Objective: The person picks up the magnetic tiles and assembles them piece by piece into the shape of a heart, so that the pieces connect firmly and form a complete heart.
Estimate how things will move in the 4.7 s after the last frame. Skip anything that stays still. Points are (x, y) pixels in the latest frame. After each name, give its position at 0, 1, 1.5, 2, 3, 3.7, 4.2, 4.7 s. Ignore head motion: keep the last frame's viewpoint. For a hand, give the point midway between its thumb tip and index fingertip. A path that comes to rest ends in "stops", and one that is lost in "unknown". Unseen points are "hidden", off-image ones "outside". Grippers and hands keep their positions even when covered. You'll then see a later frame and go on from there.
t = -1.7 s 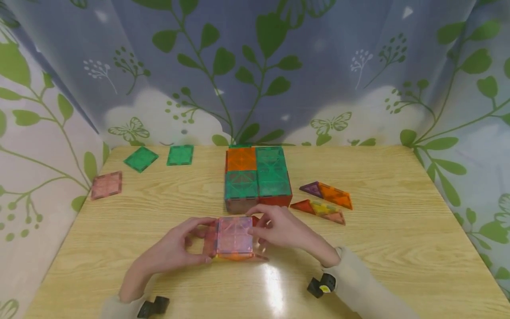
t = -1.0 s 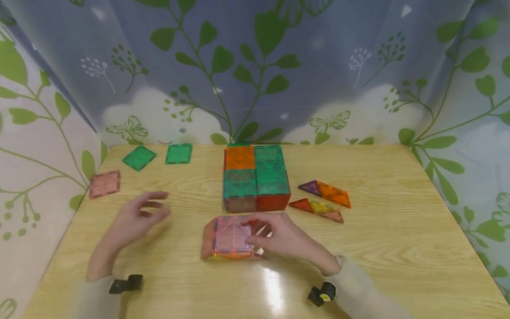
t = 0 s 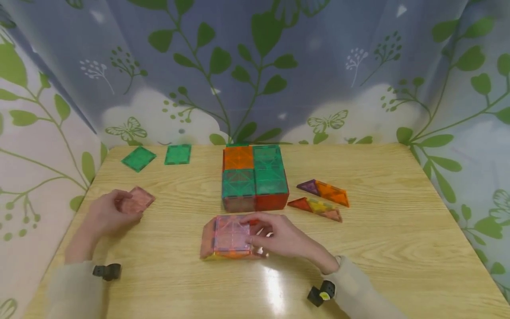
pink magnetic tile assembly: (232, 237) (233, 239) (249, 237) (249, 240) (229, 239) (195, 234) (191, 232) (184, 234)
pink square tile: (137, 201) (232, 230) (264, 237) (261, 239) (245, 239) (215, 233) stops
red-yellow triangle tile strip: (317, 207) (317, 207) (320, 210) (316, 224) (314, 222) (317, 212) (318, 210) (315, 220)
left hand: (144, 203) (227, 223) (264, 234) (264, 237) (244, 238) (216, 232) (212, 226) (158, 168)
right hand: (244, 227) (291, 214) (334, 204) (320, 226) (323, 225) (327, 214) (330, 211) (327, 219)

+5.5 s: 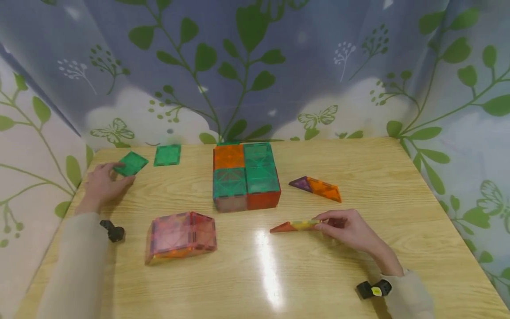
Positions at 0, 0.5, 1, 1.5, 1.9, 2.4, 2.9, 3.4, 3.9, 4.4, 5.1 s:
red-yellow triangle tile strip: (300, 225) (301, 226) (298, 227) (295, 235) (295, 238) (297, 234) (293, 234) (290, 229) (290, 229) (291, 228) (293, 227)
green square tile: (131, 164) (133, 165) (181, 173) (256, 222) (266, 228) (275, 243) (271, 254) (269, 244) (272, 246) (269, 246) (272, 249)
left hand: (137, 169) (138, 172) (174, 184) (244, 229) (256, 234) (261, 246) (262, 254) (267, 239) (274, 239) (268, 239) (262, 224)
right hand: (313, 221) (314, 222) (311, 223) (308, 229) (308, 231) (306, 227) (304, 227) (301, 224) (300, 225) (302, 224) (308, 218)

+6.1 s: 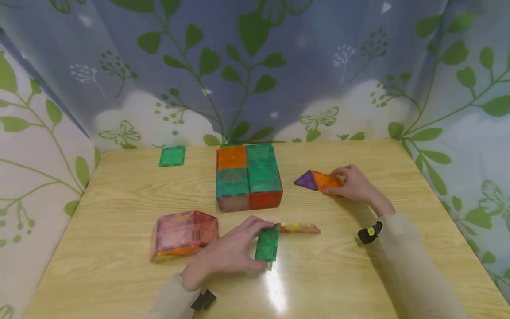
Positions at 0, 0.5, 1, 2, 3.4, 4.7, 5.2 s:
red-yellow triangle tile strip: (295, 228) (295, 228) (295, 228) (295, 228) (295, 228) (295, 228) (282, 221)
purple-orange triangle tile strip: (321, 181) (319, 188) (323, 182) (328, 185) (350, 203) (292, 255) (290, 251)
right hand: (323, 183) (325, 184) (318, 183) (328, 189) (349, 199) (296, 250) (292, 246)

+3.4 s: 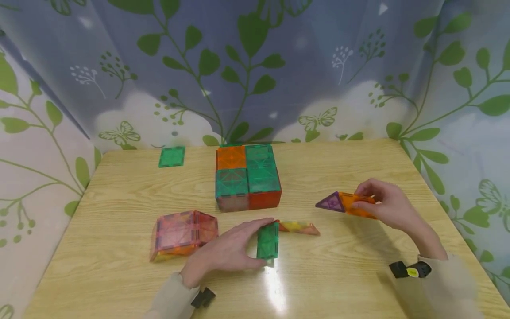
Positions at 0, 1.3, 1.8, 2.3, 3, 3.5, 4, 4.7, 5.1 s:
red-yellow triangle tile strip: (295, 228) (295, 228) (281, 221) (285, 224) stops
purple-orange triangle tile strip: (348, 203) (292, 255) (289, 250) (290, 255) stops
green square tile: (231, 145) (231, 145) (231, 145) (231, 145) (231, 145) (228, 146) (248, 165) (258, 173) (258, 176)
green and orange tile box: (248, 176) (248, 176) (248, 176) (248, 176) (247, 175) (249, 175) (292, 167) (301, 169) (302, 169)
left hand: (270, 236) (268, 233) (265, 231) (264, 236) (263, 235) (261, 233) (255, 224) (256, 180) (257, 186)
right hand: (348, 199) (295, 249) (291, 245) (294, 193) (273, 184) (267, 180) (311, 154) (300, 178) (312, 177)

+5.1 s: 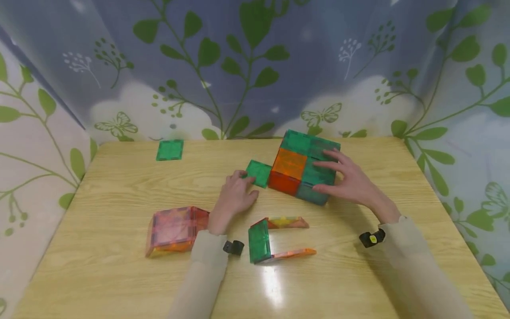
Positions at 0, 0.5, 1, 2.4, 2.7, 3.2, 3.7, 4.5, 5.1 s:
green square tile: (258, 173) (257, 183) (259, 177) (287, 234) stops
green square tile: (170, 150) (170, 150) (170, 150) (170, 150) (170, 150) (170, 150) (170, 150) (169, 155) (170, 170)
green and orange tile box: (304, 167) (312, 164) stops
left hand: (257, 182) (256, 190) (257, 184) (278, 235) (266, 219) (194, 164) (164, 155) (169, 167) (169, 171)
right hand: (313, 175) (323, 171) (324, 171) unknown

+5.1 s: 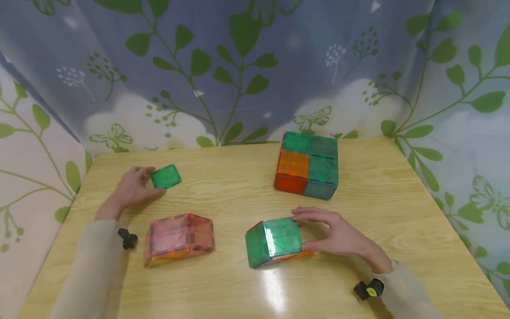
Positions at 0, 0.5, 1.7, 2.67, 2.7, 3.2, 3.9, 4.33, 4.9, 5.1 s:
green square tile: (257, 245) (257, 245) (257, 245) (257, 245) (257, 245) (257, 245) (257, 245) (259, 247) (262, 239) (268, 233)
green square tile: (283, 237) (283, 237) (283, 237) (283, 237) (283, 237) (283, 237) (283, 237) (284, 236) (287, 230) (292, 225)
green square tile: (166, 177) (164, 181) (244, 198) (306, 229) (306, 229) (310, 229) (306, 234) (307, 234) (310, 230) (315, 228)
left hand: (165, 179) (165, 183) (237, 201) (295, 226) (295, 226) (296, 227) (291, 230) (267, 236) (267, 229) (267, 226)
right hand: (295, 228) (296, 229) (304, 226) (315, 217) (315, 217) (315, 224) (306, 231) (297, 233) (300, 227) (304, 225)

